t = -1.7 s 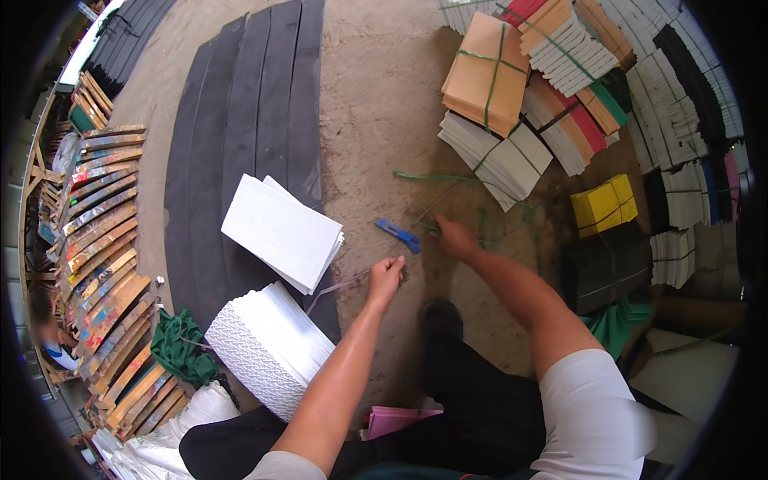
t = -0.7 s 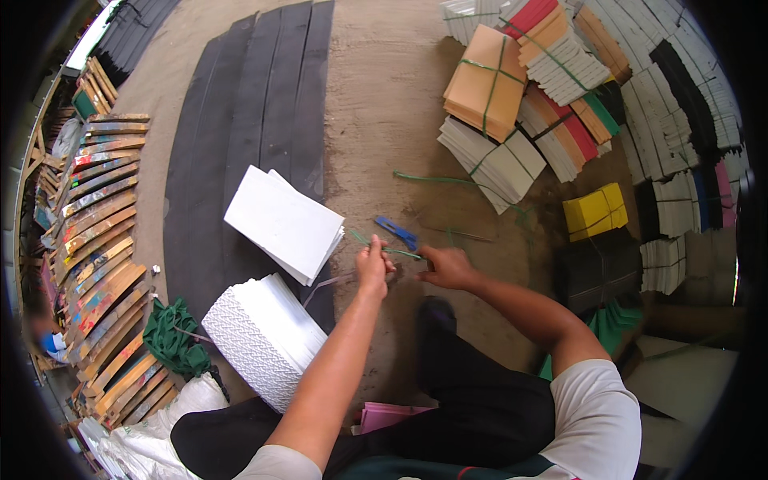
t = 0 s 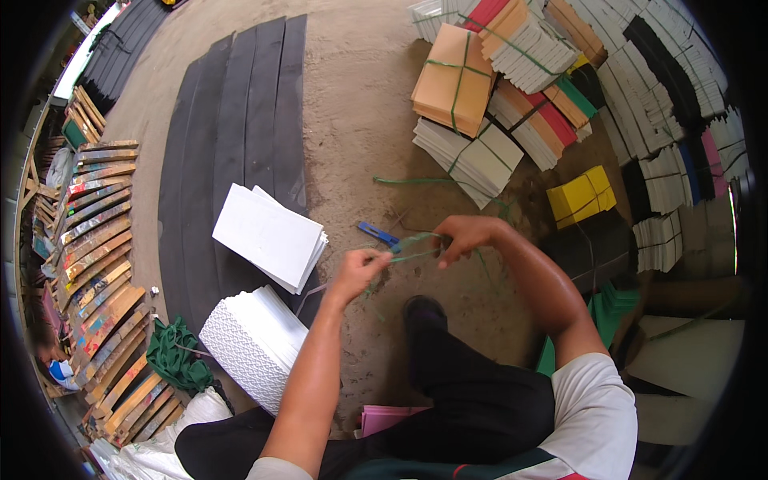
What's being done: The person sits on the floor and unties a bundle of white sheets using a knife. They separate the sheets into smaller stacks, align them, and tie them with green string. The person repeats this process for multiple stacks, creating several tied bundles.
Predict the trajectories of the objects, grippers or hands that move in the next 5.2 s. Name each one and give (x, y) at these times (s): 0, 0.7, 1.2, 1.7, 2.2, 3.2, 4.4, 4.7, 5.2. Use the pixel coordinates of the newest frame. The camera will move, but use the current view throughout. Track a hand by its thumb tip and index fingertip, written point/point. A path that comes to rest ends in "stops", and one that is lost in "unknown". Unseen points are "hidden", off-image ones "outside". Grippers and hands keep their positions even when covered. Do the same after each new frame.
green plastic string: (414, 248) (428, 233) (407, 247) (406, 252) (451, 253) (456, 245) (384, 244) stops
grayish-pink plastic string: (317, 290) (314, 291) (320, 288) (312, 291) (322, 287) (337, 287) (346, 277) stops
left hand: (391, 257)/(389, 257) (385, 252)/(384, 261) (401, 248)/(399, 254) (387, 254)/(386, 263) (404, 254)/(398, 263) (386, 270)/(391, 277) (378, 246)/(386, 240) stops
right hand: (441, 265)/(442, 256) (466, 214)/(472, 212) (416, 249)/(413, 231) (426, 253)/(431, 248) (401, 265)/(403, 250) (415, 240)/(418, 239) (391, 249)/(394, 248) (390, 253)/(397, 255) (396, 263)/(399, 263)

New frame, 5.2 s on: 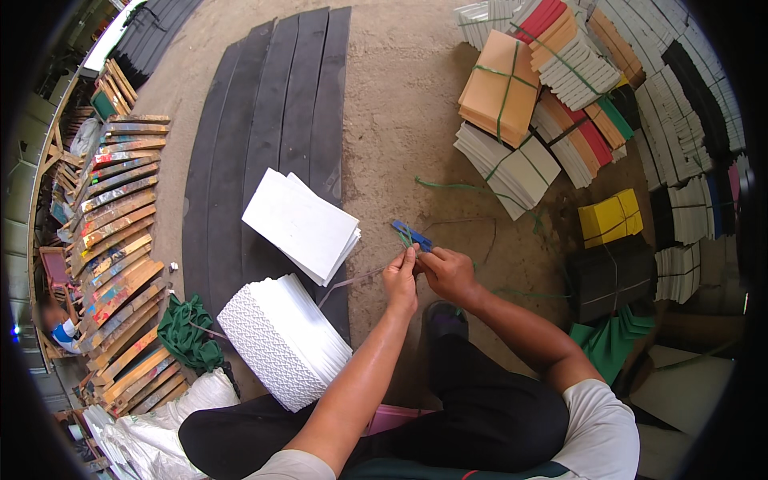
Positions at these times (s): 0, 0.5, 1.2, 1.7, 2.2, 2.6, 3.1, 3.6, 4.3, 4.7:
green plastic string: (414, 246) (414, 249) (448, 292) (435, 285) (438, 288) (434, 262) (427, 260) (434, 255) (434, 258) (431, 276)
grayish-pink plastic string: (370, 275) (370, 274) (368, 276) (373, 272) (372, 273) (373, 273) (353, 281) (365, 277) (362, 278) (377, 273)
left hand: (409, 248)/(417, 245) (409, 248)/(418, 252) (421, 253)/(431, 258) (426, 249)/(435, 255) (425, 247)/(426, 257) (420, 247)/(429, 262) (424, 271)/(423, 277) (428, 257)/(419, 248) (412, 246)/(420, 252) (417, 259)/(434, 259)
right hand: (425, 265)/(428, 265) (421, 267)/(422, 262) (428, 243)/(428, 250) (434, 242)/(424, 240) (433, 243)/(433, 247) (431, 261)/(433, 256) (428, 269)/(430, 262) (435, 254)/(438, 254) (443, 256)/(441, 248) (437, 268)/(436, 263)

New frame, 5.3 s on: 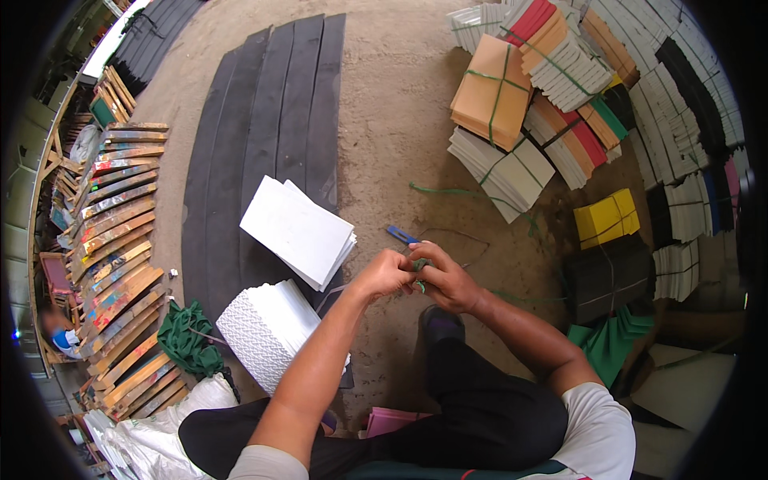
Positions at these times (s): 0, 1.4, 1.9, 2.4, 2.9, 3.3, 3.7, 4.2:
green plastic string: (420, 274) (483, 309) (456, 321) (452, 322) (457, 318) (467, 309) (465, 298) (434, 269)
grayish-pink plastic string: (342, 287) (363, 282) (363, 283) (365, 282) (360, 284) (347, 287) (365, 281) (335, 298)
left hand: (418, 276)/(421, 279) (416, 265)/(417, 256) (411, 266)/(415, 263) (412, 262)/(415, 261) (415, 259)/(412, 255) (395, 256)/(393, 264) (424, 265)/(419, 275) (417, 277)/(423, 286)
right hand: (418, 285)/(416, 277) (420, 257)/(418, 261) (416, 267)/(415, 271) (419, 263)/(416, 267) (420, 258)/(417, 262) (430, 256)/(431, 253) (430, 261)/(431, 256) (461, 253)/(459, 246)

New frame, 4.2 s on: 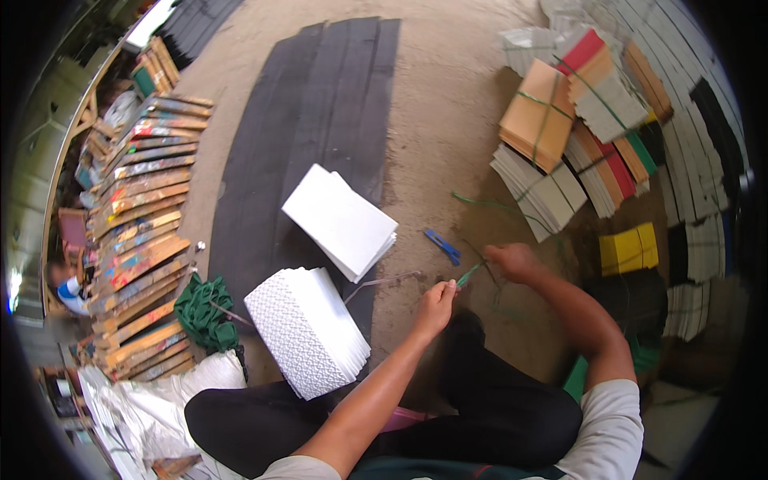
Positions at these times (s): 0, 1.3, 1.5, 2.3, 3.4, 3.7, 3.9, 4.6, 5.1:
small stack of white sheets: (340, 221) (253, 273) (256, 311) (261, 360) (210, 414) (210, 414) (210, 414) hidden hidden
small stack of white sheets: hidden hidden (236, 311) (236, 311) (313, 240) (171, 261) (151, 339) (267, 344) (289, 336)
left hand: (452, 281)/(455, 291) (254, 264)/(261, 245) (243, 292)/(252, 274) (274, 326)/(278, 310) (249, 316)/(255, 313) (219, 285)/(233, 270) (215, 276)/(221, 268) (226, 316)/(229, 300) (264, 313)/(257, 295)
right hand: (494, 265)/(493, 258) (295, 222)/(328, 180) (286, 254)/(314, 226) (303, 298)/(320, 274) (367, 236)/(389, 220) (301, 233)/(294, 220) (262, 314)/(246, 292) (298, 307)/(316, 273) (309, 313)/(326, 283)

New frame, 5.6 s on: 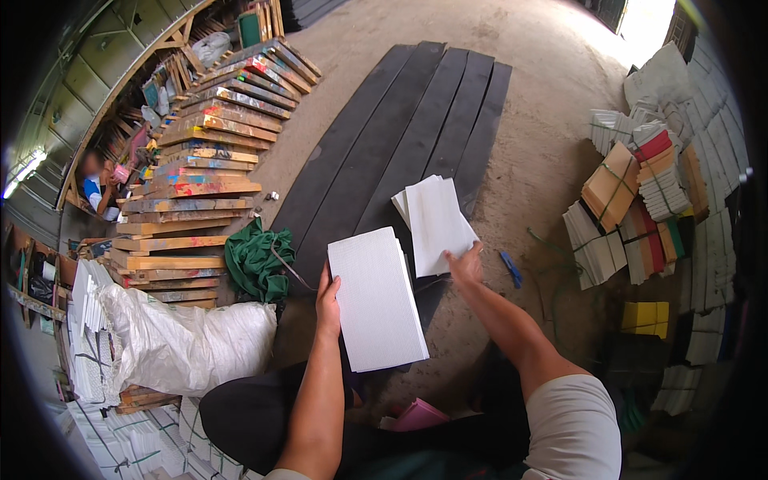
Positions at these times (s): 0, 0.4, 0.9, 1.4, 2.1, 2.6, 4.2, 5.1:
small stack of white sheets: (439, 226) (435, 222) (415, 189) (373, 291) (371, 293) (375, 299) (372, 306) hidden
small stack of white sheets: hidden hidden (429, 241) (429, 241) (429, 241) (429, 241) (364, 188) (365, 300)
left hand: (337, 277)/(333, 258) (337, 280)/(332, 260) (324, 268)/(316, 254) (330, 270)/(324, 251) (330, 277)/(327, 255) (330, 277)/(328, 257) (311, 260)/(310, 243) (336, 284)/(318, 261)
right hand: (447, 251)/(473, 244) (453, 244)/(475, 239) (439, 213)/(450, 202) (366, 349)/(369, 343) (397, 298)/(408, 275) (407, 231)/(413, 218) (421, 222)/(424, 211) (388, 258)/(406, 238)

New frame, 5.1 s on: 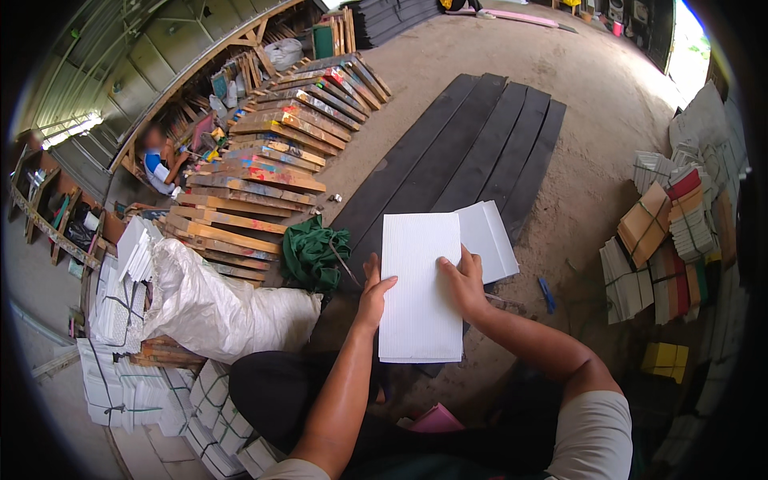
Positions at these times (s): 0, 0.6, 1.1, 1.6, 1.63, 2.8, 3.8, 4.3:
small stack of white sheets: (487, 240) (487, 240) (487, 240) (484, 232) (484, 231) (487, 229) (223, 268) (294, 317)
left hand: (392, 276)/(378, 255) (395, 287)/(383, 264) (402, 291)/(392, 266) (397, 295)/(390, 272) (396, 296)/(389, 273) (400, 294)/(393, 270) (401, 223)/(411, 221) (400, 259)/(402, 238)
right hand: (443, 259)/(460, 247) (441, 265)/(459, 246) (452, 256)/(456, 247) (477, 275)/(505, 261) (477, 277)/(504, 261) (494, 265)/(512, 257) (437, 251)/(423, 230) (440, 220)/(453, 211)

